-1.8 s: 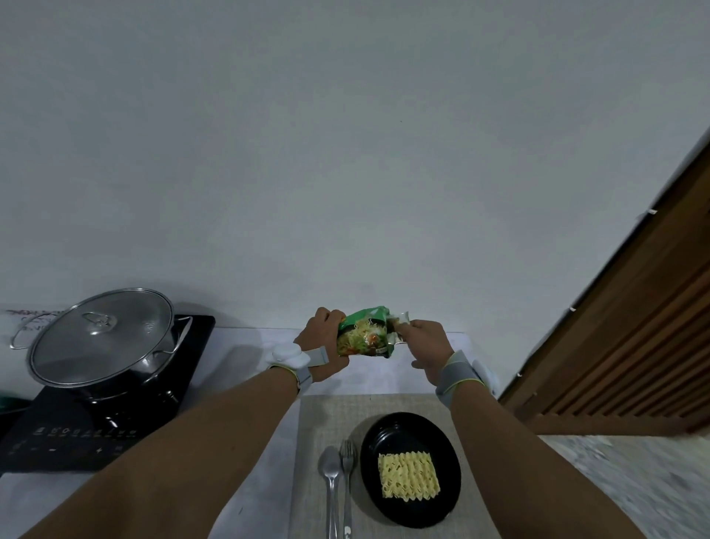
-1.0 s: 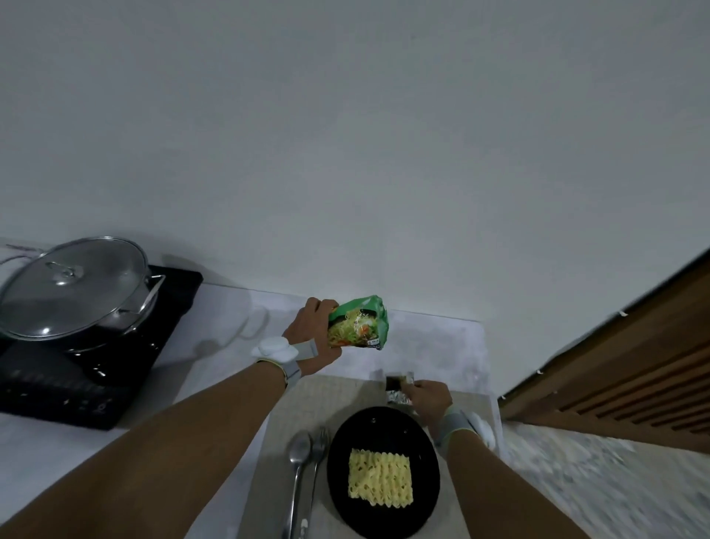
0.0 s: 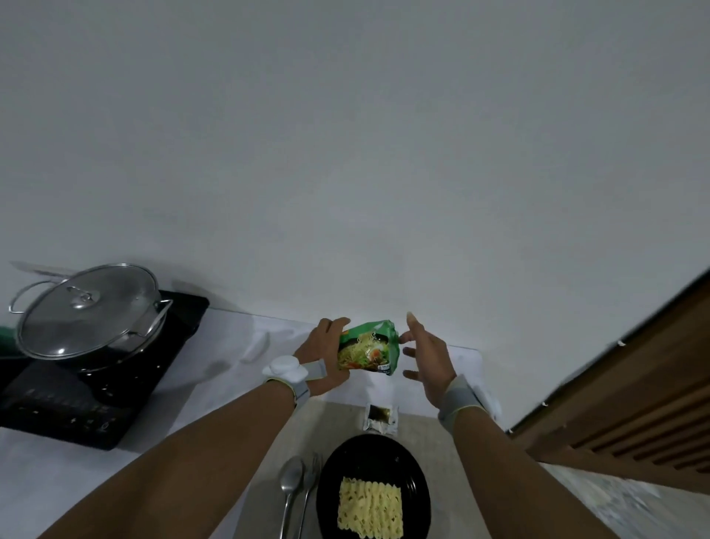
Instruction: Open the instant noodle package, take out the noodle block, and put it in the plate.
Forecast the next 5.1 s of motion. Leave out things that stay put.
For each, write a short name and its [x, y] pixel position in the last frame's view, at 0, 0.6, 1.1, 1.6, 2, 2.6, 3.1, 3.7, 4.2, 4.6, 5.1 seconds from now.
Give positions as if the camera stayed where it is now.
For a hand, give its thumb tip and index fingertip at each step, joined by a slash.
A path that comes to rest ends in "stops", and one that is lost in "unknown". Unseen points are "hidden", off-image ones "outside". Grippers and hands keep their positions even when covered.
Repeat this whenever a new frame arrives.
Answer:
green instant noodle package: [367, 348] [386, 312] [382, 325] [381, 313] [377, 302] [377, 312] [384, 343] [383, 367] [381, 373] stops
left hand: [347, 370]/[347, 319] [346, 280]/[353, 289] [344, 292]/[351, 305] [340, 302]/[331, 302] [347, 316]/[335, 310] [339, 333]/[343, 312] [345, 358]/[348, 354] [350, 394]/[348, 371] [352, 400]/[348, 375] [347, 399]/[340, 372] [338, 428]/[333, 398]
right hand: [407, 314]/[396, 341] [413, 298]/[404, 304] [407, 303]/[398, 313] [409, 301]/[408, 310] [397, 310]/[394, 322] [409, 339]/[415, 337] [415, 373]/[413, 371] [410, 405]/[412, 390] [411, 405]/[415, 391] [416, 408]/[420, 392] [412, 439]/[422, 426]

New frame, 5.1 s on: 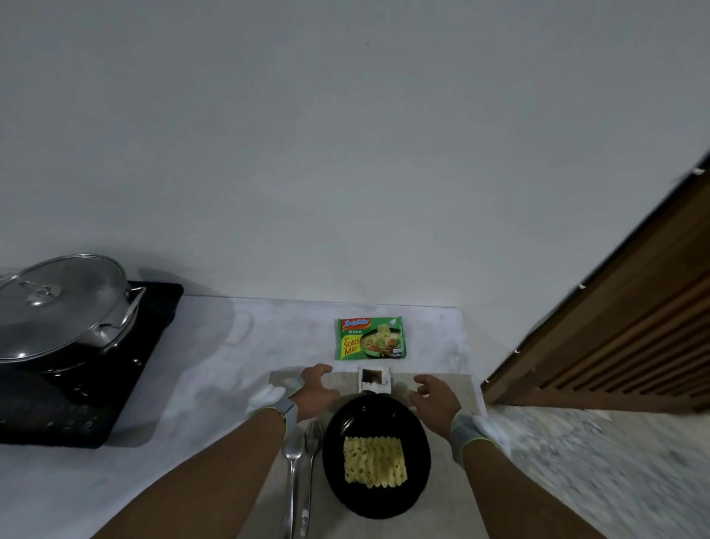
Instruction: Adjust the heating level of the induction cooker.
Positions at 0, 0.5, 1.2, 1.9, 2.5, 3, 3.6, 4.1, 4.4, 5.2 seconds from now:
black plate with noodle block: [376, 456] [375, 456] [352, 435] [239, 414] [172, 445] [175, 444] [177, 439] stops
left hand: [337, 393]/[328, 366] [330, 455]/[324, 436] [300, 456]/[308, 449] [172, 447]/[184, 430] [103, 485]/[114, 475] [112, 478]/[122, 468] [116, 471]/[115, 454] [62, 471]/[53, 449] [12, 476]/outside outside
right hand: [408, 392]/[415, 380] [414, 467]/[424, 449] [397, 452]/[401, 431] [290, 420]/[293, 399] [224, 443]/[218, 440] [217, 443]/[242, 407] [214, 442]/[242, 403] [168, 436]/[189, 396] [128, 435]/[151, 396] [102, 409]/[116, 373]

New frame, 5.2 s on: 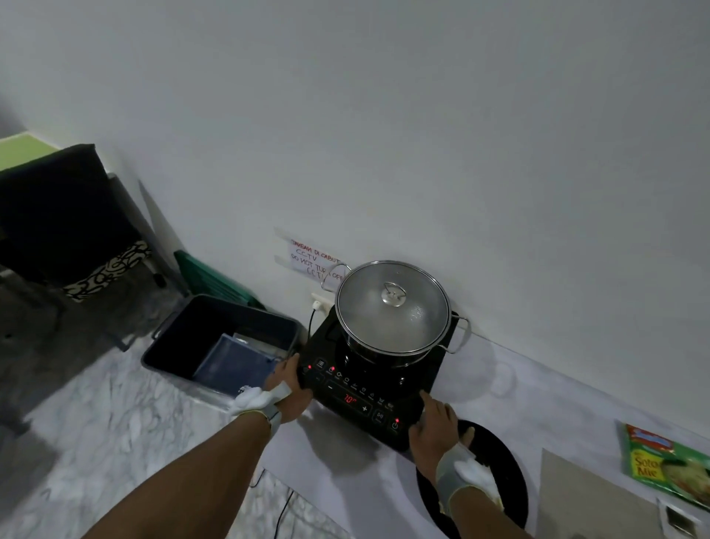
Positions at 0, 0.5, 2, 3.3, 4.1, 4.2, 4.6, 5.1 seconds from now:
left hand: [309, 387]/[302, 357] [297, 385]/[297, 355] [285, 393]/[301, 346] [277, 423]/[306, 360] [279, 420]/[304, 359] [279, 419]/[303, 359] [282, 417]/[302, 357] [276, 421]/[293, 356]
right hand: [418, 423]/[423, 389] [412, 421]/[426, 390] [375, 460]/[400, 417] [370, 466]/[400, 415] stops

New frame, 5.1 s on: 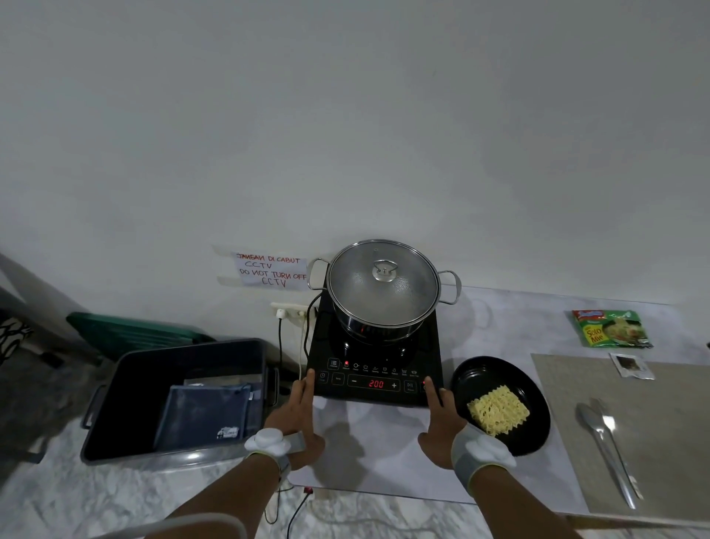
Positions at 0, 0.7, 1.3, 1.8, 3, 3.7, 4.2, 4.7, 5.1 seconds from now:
left hand: [319, 434]/[309, 364] [315, 442]/[327, 381] stops

